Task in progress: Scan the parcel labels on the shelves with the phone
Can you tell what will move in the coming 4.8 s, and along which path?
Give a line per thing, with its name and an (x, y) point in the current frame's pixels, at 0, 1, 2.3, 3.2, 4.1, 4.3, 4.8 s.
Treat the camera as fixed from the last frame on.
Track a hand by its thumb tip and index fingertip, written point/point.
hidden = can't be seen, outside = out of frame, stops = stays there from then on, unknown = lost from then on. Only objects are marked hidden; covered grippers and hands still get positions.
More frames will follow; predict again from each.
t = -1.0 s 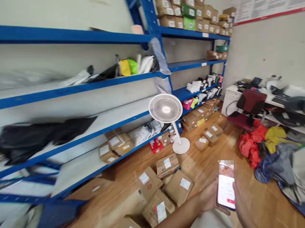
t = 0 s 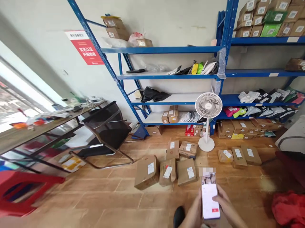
smartphone: (210, 195) (156, 219) (154, 224) (157, 227) (156, 225) (156, 222) (154, 216)
left hand: (200, 189)/(213, 187) (146, 218)/(161, 207) outside/(157, 208) outside/(159, 211) outside/(158, 208) outside/(158, 206) outside/(154, 201)
right hand: (212, 196)/(210, 186) (155, 223)/(157, 214) outside/(153, 227) outside/(158, 223) outside/(155, 222) outside/(153, 221) outside/(154, 214)

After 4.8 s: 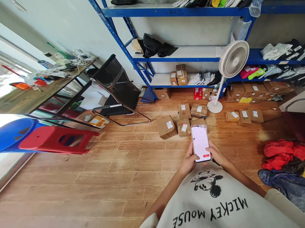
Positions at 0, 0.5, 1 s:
smartphone: (201, 143) (195, 137) (206, 115)
left hand: (199, 160)/(196, 136) (193, 144)/(192, 132) (201, 119)/(202, 118)
right hand: (204, 149)/(200, 142) (197, 147)/(195, 137) (209, 112)/(206, 113)

